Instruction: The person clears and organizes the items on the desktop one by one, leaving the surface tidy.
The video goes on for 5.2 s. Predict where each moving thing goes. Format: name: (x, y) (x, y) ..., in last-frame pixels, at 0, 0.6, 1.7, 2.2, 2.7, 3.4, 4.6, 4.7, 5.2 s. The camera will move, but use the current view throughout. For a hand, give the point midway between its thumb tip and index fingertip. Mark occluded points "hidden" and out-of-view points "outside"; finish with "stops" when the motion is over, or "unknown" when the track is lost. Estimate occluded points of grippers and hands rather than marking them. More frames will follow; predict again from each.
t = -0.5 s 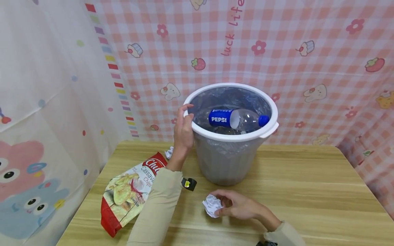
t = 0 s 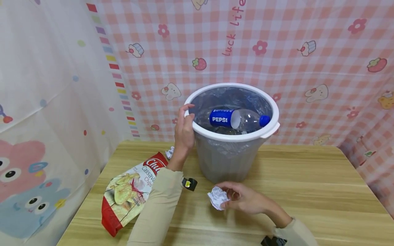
larger crumpled white paper ball: (218, 198) (224, 187) (237, 169) (246, 151) (246, 119) (238, 103) (238, 112) (237, 112) hidden
right hand: (216, 194) (221, 184) (234, 166) (243, 150) (244, 121) (235, 105) (233, 113) (233, 112) (239, 104)

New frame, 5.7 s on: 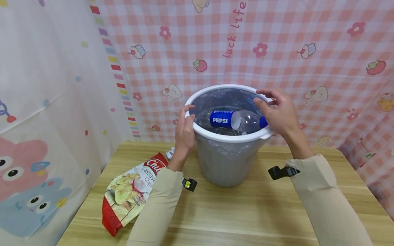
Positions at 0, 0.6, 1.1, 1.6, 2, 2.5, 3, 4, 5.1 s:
Chuba cassava chips bag: (134, 191) (134, 191) (134, 191) (134, 191) (134, 191) (134, 191) (134, 191) (162, 193) (170, 188)
left hand: (192, 111) (192, 111) (192, 109) (187, 108) (177, 123) (157, 144) (138, 160) (146, 184) (157, 173)

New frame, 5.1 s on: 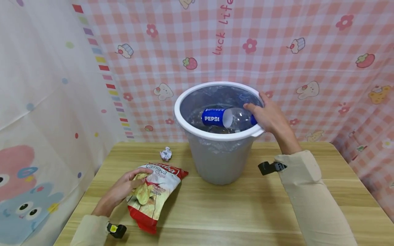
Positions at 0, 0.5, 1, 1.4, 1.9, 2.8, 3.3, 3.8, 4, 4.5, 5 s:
Chuba cassava chips bag: (154, 191) (155, 187) (154, 183) (151, 180) (142, 169) (125, 131) (152, 109) (187, 99) (199, 96) (215, 93) (224, 99)
left hand: (151, 174) (157, 168) (155, 166) (152, 160) (141, 147) (116, 110) (139, 87) (177, 78) (188, 77) (204, 78) (212, 82)

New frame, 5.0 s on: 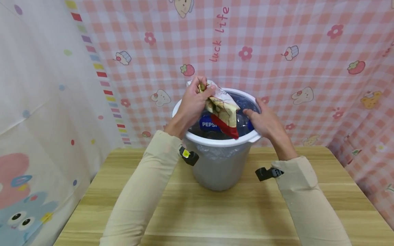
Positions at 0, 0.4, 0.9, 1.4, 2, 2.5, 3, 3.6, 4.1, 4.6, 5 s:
Chuba cassava chips bag: (220, 105) (223, 105) (228, 102) (225, 113) (220, 117) (217, 118) (218, 119) (218, 118) (214, 117) stops
left hand: (209, 88) (210, 87) (214, 88) (215, 101) (216, 105) (213, 114) (213, 116) (212, 110) (199, 100) (173, 103) (157, 112)

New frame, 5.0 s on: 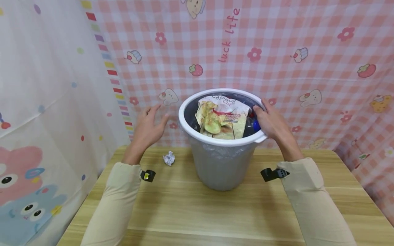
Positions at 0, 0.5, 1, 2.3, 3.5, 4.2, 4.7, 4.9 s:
smaller crumpled white paper ball: (169, 159) (169, 159) (169, 159) (169, 158) (170, 157) (160, 146) (155, 130) (153, 124)
left hand: (165, 110) (161, 126) (162, 138) (167, 153) (171, 156) (160, 145) (156, 130) (155, 124)

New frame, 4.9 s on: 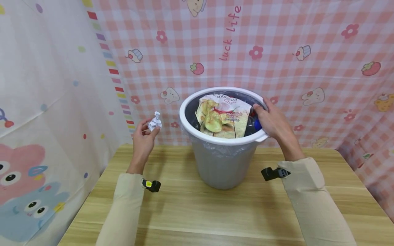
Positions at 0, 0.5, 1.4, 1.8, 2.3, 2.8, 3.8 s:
smaller crumpled white paper ball: (155, 122) (157, 111) (180, 99) (198, 102) (211, 115) (211, 127) (211, 127)
left hand: (156, 123) (159, 112) (180, 103) (197, 105) (210, 118) (212, 122) (206, 118)

